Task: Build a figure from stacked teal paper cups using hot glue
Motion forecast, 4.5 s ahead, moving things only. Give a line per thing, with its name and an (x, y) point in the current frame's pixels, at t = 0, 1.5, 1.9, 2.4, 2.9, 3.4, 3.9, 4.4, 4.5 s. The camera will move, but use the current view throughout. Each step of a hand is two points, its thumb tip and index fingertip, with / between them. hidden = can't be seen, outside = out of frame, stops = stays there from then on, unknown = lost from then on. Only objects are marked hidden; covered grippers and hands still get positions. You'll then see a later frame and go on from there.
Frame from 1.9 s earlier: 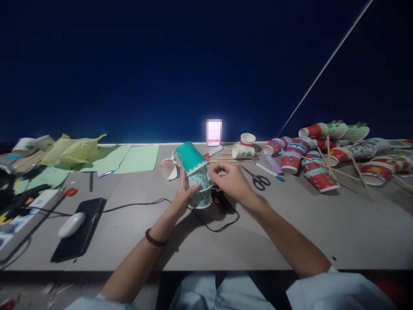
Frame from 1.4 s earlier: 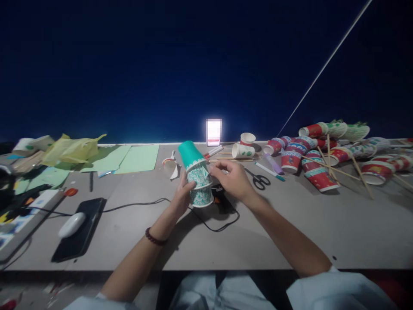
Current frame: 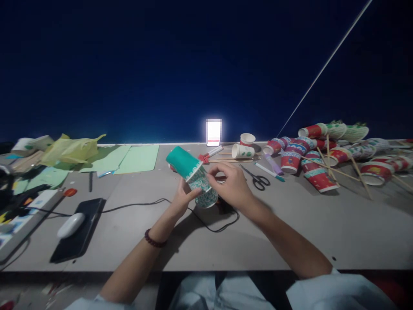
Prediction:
black hot glue gun: (224, 206) (224, 206) (224, 206) (218, 195) (230, 187) (242, 178) (234, 182) (221, 190) (221, 191)
left hand: (200, 189)/(194, 171) (203, 190)/(195, 170) (199, 186)/(195, 167) (186, 178)/(201, 175) (176, 173)/(194, 171) (167, 171)/(193, 171) (181, 178)/(202, 181) (191, 183)/(198, 173) (192, 184)/(198, 172)
right hand: (211, 176)/(210, 179) (212, 175)/(212, 179) (213, 169)/(212, 173) (221, 187)/(226, 191) unknown

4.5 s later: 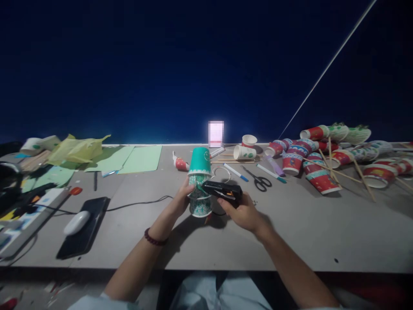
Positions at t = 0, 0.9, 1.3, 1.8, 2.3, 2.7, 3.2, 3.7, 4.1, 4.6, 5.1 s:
right hand: (218, 199)/(214, 199) (218, 202)/(216, 204) (218, 202)/(216, 203) (219, 203)/(216, 203) (219, 201)/(216, 201) (219, 201)/(216, 202) (219, 204)/(217, 206) stops

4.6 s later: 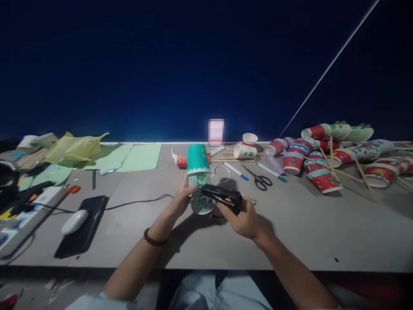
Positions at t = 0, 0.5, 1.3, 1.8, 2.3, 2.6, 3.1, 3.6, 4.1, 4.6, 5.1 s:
black hot glue gun: (223, 195) (224, 196) (224, 196) (227, 190) (226, 190) (232, 187) (230, 189) (225, 191) stops
right hand: (218, 205)/(218, 206) (218, 205)/(216, 208) (218, 205)/(216, 209) (226, 202)/(229, 216) (228, 198)/(223, 192) (235, 193)/(231, 183) (248, 183)/(233, 182) (242, 186)/(230, 185) stops

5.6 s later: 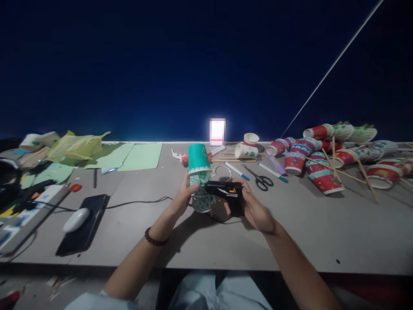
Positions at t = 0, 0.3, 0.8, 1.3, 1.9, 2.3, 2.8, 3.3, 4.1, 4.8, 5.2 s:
stack of teal paper cups: (201, 178) (202, 179) (202, 180) (201, 179) (193, 178) (193, 177) (194, 178) (194, 178) (193, 177) (189, 176) (188, 174)
black hot glue gun: (226, 191) (227, 190) (229, 188) (234, 185) (236, 184) (234, 186) (233, 185) (232, 186) (231, 187) (231, 189) (237, 183)
left hand: (200, 181)/(201, 168) (200, 183)/(201, 168) (201, 184)/(201, 170) (193, 178)/(200, 172) (197, 180)/(198, 171) (200, 185)/(197, 172) (204, 189)/(198, 172) (204, 189)/(197, 172) (202, 187)/(196, 170) (200, 184)/(194, 171) (188, 175)/(195, 169)
right hand: (242, 186)/(230, 186) (243, 185)/(232, 184) (246, 184)/(234, 183) (250, 181)/(237, 178) (255, 183)/(242, 178) (249, 188)/(238, 182) (249, 189)/(237, 183) (247, 190)/(236, 183) (245, 191)/(234, 183) (244, 192)/(235, 185) (256, 184)/(243, 179)

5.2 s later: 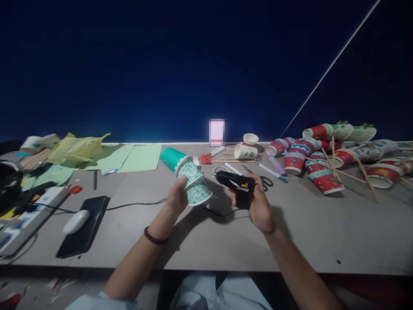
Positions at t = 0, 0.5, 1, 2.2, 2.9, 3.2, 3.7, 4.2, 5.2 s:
stack of teal paper cups: (187, 175) (194, 176) (188, 173) (192, 172) (201, 178) (207, 178) (205, 194) (211, 206) (211, 206)
black hot glue gun: (236, 183) (247, 178) (253, 175) (226, 190) (230, 189) stops
cut red and white paper cup: (185, 164) (185, 164) (185, 164) (185, 164) (185, 164) (185, 164) (189, 160) (191, 158) (223, 179)
left hand: (187, 176)/(194, 170) (185, 176)/(200, 173) (180, 170)/(195, 167) (186, 170)/(195, 169) (201, 177)/(196, 169) (201, 174)/(201, 173) (188, 163)/(184, 156) (192, 161)/(187, 151) (222, 187)/(223, 169)
right hand: (256, 184)/(243, 179) (255, 173)/(252, 173) (259, 170)/(260, 171) (233, 185)/(232, 180) (218, 200)/(212, 183) (223, 194)/(214, 185) (210, 210)/(204, 207) (206, 227)/(201, 209) (264, 181)/(267, 183)

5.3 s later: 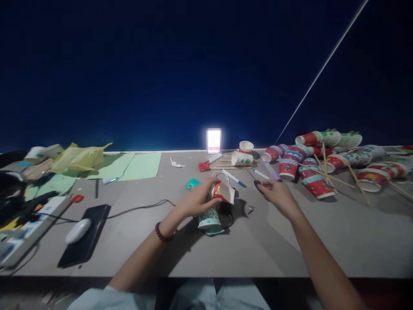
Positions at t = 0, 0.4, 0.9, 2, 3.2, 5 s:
cut red and white paper cup: (223, 192) (210, 181) (209, 181) (211, 184) (207, 188) (201, 184)
black scissors: (258, 184) (243, 177) (250, 182) (231, 195) (230, 198) (248, 188)
left hand: (220, 200)/(220, 182) (208, 191)/(202, 174) (206, 188)/(199, 171) (209, 192)/(201, 176) (200, 194)/(201, 171) (189, 178)/(205, 172)
right hand: (257, 185)/(259, 186) (246, 182)/(238, 182) (254, 179)/(244, 188) (229, 204)/(233, 203) (227, 209)/(237, 206) (243, 188)/(248, 191)

